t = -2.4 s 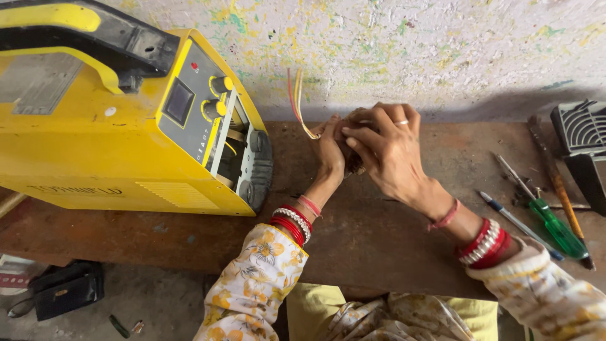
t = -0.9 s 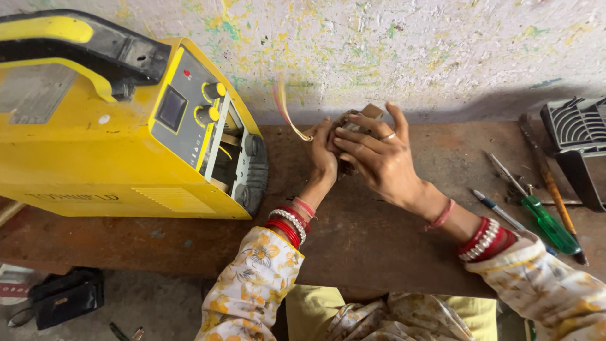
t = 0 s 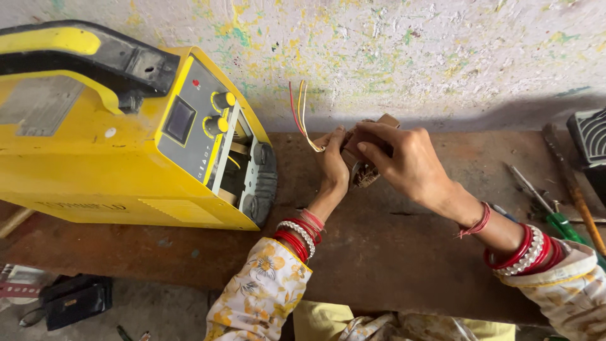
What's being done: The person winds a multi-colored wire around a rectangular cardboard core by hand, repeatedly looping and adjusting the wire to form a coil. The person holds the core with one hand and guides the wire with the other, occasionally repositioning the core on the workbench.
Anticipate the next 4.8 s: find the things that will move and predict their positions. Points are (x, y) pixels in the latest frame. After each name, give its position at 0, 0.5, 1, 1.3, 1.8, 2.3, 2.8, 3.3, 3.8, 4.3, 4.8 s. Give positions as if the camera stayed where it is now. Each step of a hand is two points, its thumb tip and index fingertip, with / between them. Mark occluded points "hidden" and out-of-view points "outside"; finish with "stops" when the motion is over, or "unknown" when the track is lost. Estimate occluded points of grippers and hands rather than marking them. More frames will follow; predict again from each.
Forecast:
small piece of brown sandpaper: (360, 143) (355, 147) (369, 123) (360, 141) (355, 144) (364, 138) hidden hidden hidden (352, 142) (356, 140)
left hand: (338, 128)/(350, 135) (339, 127)/(350, 134) (339, 127)/(350, 130) (342, 122)/(353, 125) (343, 121)/(354, 124) (345, 121)/(357, 123) (349, 122)/(358, 132) (347, 123)/(359, 128) stops
right hand: (362, 146)/(359, 124) (357, 144)/(350, 130) (371, 129)/(367, 107) (366, 134)/(359, 116) (361, 142)/(355, 131) (361, 139)/(347, 131) (368, 151)/(350, 146) (356, 152)/(345, 145) (356, 144)/(348, 141) (357, 143)/(349, 141) (361, 141)/(354, 137)

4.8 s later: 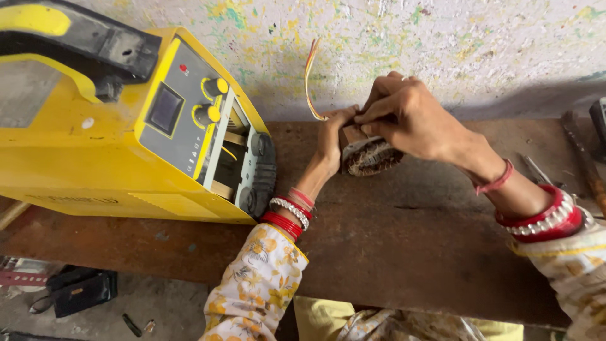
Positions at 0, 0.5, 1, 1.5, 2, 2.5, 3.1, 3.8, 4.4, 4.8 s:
left hand: (349, 111)/(361, 115) (350, 110)/(360, 114) (348, 111)/(362, 116) (343, 120)/(351, 127) stops
right hand: (363, 131)/(355, 127) (367, 131)/(356, 129) (363, 123)/(364, 110) (365, 128)/(370, 111) (351, 129)/(366, 126) (352, 133)/(365, 133) (358, 126)/(371, 126) (357, 134)/(368, 130) (353, 136)/(365, 132) (354, 131)/(365, 128)

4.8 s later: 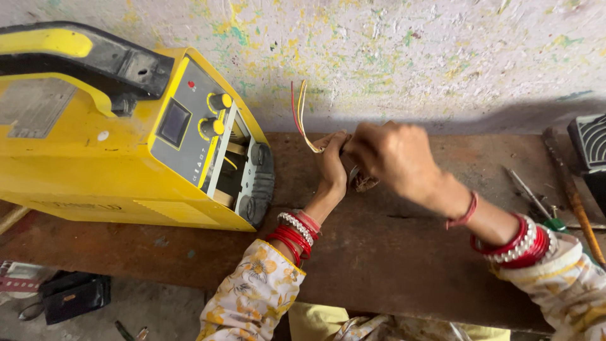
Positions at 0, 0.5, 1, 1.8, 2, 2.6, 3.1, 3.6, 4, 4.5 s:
motor stator core with colored lead wires: (363, 169) (360, 167) (359, 168) (359, 168) (360, 166) (364, 163) (370, 156) (370, 157) (369, 161) (365, 162)
small piece of brown sandpaper: hidden hidden hidden hidden hidden (352, 154) (383, 126) (379, 149) (372, 134) (371, 148)
right hand: (350, 145)/(360, 143) (351, 149)/(359, 147) (352, 150)/(358, 144) (352, 150)/(360, 147) (357, 152)/(363, 149) (355, 155)/(369, 162) (376, 111)/(377, 105) (374, 139)/(375, 125) (367, 135)/(364, 117) (365, 139)/(370, 138)

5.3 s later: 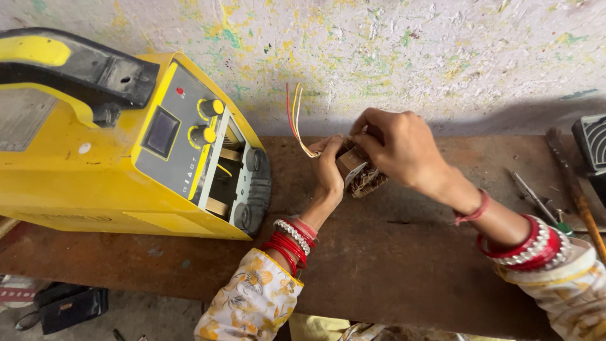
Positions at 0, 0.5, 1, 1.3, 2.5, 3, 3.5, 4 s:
small piece of brown sandpaper: (356, 145) hidden hidden hidden (375, 142) (350, 153) (362, 144) (367, 148)
right hand: (360, 138)/(359, 134) (357, 140)/(351, 138) (361, 135)/(353, 137) (355, 133)/(349, 134) (375, 155)/(358, 137) (357, 157)/(349, 143) (363, 149)/(359, 142) (364, 157)/(365, 153)

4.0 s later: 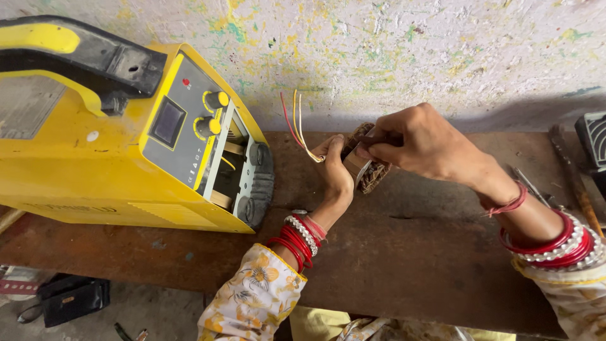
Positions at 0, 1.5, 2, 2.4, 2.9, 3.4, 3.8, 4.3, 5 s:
small piece of brown sandpaper: (371, 141) (351, 156) (352, 152) (353, 150) (351, 154) (352, 161) (363, 149) (370, 143) (400, 105)
right hand: (368, 150)/(369, 146) (360, 154)/(353, 144) (363, 143)/(359, 142) (360, 144)/(355, 136) (360, 146)/(352, 141) (360, 152)/(351, 148) (368, 145)/(356, 142) (372, 140)/(364, 134) (402, 98)/(398, 88)

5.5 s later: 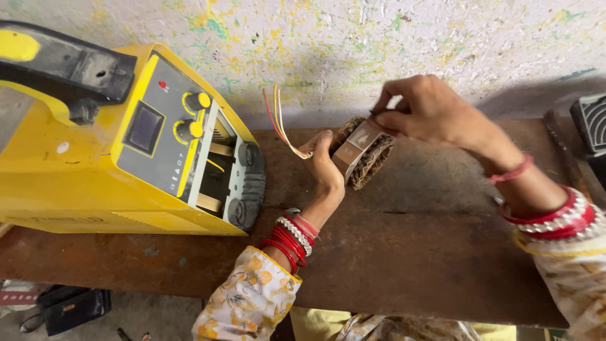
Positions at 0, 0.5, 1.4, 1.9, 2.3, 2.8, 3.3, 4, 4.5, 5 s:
small piece of brown sandpaper: (382, 122) (378, 118) (372, 117) (387, 110) (382, 120) (387, 108) (379, 120) (378, 120) (379, 118) (374, 119)
right hand: (376, 119)/(379, 113) (378, 111)/(378, 107) (375, 108)/(375, 106) (386, 105)/(387, 106) (383, 106)/(383, 102) (383, 102)/(383, 103) (381, 108)/(381, 102) (383, 107)/(382, 101) (385, 107)/(385, 105) (380, 106)/(379, 105)

